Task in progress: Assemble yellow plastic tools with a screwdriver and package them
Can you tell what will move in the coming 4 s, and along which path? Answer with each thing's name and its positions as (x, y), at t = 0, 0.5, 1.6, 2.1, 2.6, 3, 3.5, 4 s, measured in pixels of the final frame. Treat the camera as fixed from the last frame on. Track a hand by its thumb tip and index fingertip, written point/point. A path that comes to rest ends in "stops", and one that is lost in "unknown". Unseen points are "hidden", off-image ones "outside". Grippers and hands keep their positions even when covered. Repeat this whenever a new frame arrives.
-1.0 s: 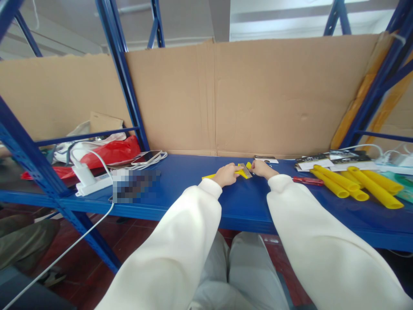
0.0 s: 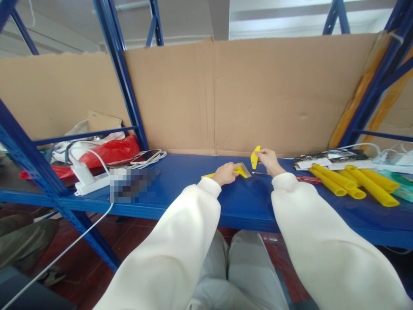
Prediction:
yellow plastic clamp plate: (255, 158) (248, 163) (243, 169) (242, 166) (242, 166) (246, 168) (248, 172) (248, 173)
left hand: (237, 173)/(241, 164) (237, 174)/(239, 160) (236, 173)/(241, 159) (235, 169)/(241, 165) (238, 170)/(242, 165) (240, 171)/(244, 167) (242, 176)/(245, 171) (243, 178)/(246, 171)
right hand: (254, 152)/(255, 154) (247, 162)/(247, 160) (239, 166)/(244, 166) (236, 166)/(244, 171) (236, 167)/(246, 172) (272, 163)/(268, 162) (274, 168)/(267, 164) (267, 166)/(263, 164)

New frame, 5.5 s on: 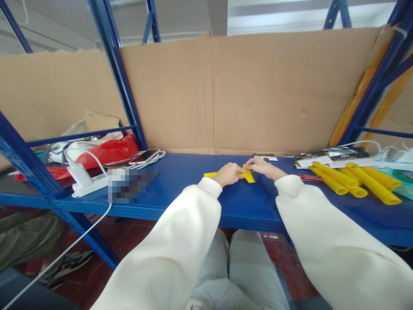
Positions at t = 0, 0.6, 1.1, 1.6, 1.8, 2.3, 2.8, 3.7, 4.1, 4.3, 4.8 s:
yellow plastic clamp plate: (248, 174) (248, 174) (248, 173) (248, 172) (247, 169) (243, 164) (243, 165) (240, 169) stops
left hand: (242, 177)/(247, 172) (242, 177)/(247, 173) (242, 177)/(247, 171) (242, 176)/(247, 172) (241, 173)/(244, 168) (237, 169)/(241, 164) (237, 170)/(238, 163) (234, 172)/(237, 168) stops
right hand: (245, 167)/(244, 169) (246, 167)/(245, 169) (243, 167)/(244, 167) (244, 165)/(244, 160) (245, 162)/(246, 158) (238, 167)/(240, 168) (235, 169)/(240, 170) (249, 160)/(251, 164) (274, 164)/(270, 160) (274, 167)/(267, 163) (273, 169)/(267, 164)

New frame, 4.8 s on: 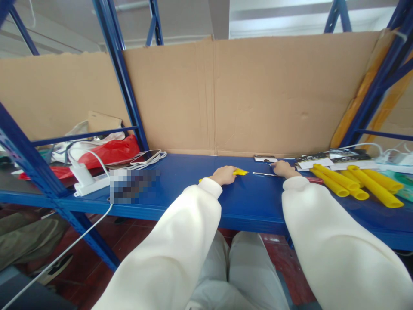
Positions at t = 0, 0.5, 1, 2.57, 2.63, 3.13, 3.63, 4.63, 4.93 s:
yellow plastic clamp plate: (241, 172) (241, 172) (240, 166) (236, 157) (236, 157) (234, 157) (226, 160) stops
red-handled screwdriver: (290, 177) (290, 177) (290, 177) (290, 177) (290, 177) (290, 177) (289, 177) (282, 175) (276, 174)
left hand: (236, 176)/(237, 170) (236, 176)/(238, 170) (234, 171)/(237, 166) (238, 167)/(238, 164) (238, 166)/(238, 164) (234, 165)/(235, 163) (228, 167)/(230, 165) stops
right hand: (274, 170)/(267, 166) (268, 168)/(264, 169) (270, 170)/(266, 171) (241, 162)/(244, 161) (241, 162)/(244, 160) (250, 159)/(251, 160) (284, 178)/(290, 178) (282, 180)/(289, 179) (275, 177)/(280, 177)

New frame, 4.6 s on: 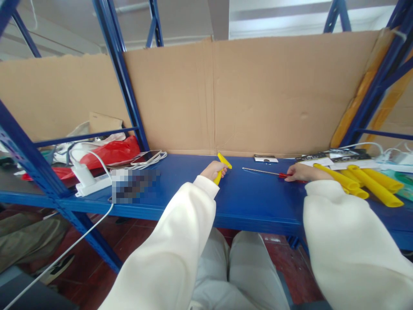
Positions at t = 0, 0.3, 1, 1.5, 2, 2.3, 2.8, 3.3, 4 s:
red-handled screwdriver: (281, 175) (276, 174) (268, 170) (268, 170) (268, 168) (266, 168) (265, 171) stops
right hand: (282, 180)/(289, 179) (275, 176)/(280, 177) (268, 173)/(272, 173) (268, 172)/(272, 173) (270, 170)/(270, 171) (268, 170)/(267, 170) (264, 172)/(268, 174) (262, 175)/(267, 172) (261, 176)/(266, 173)

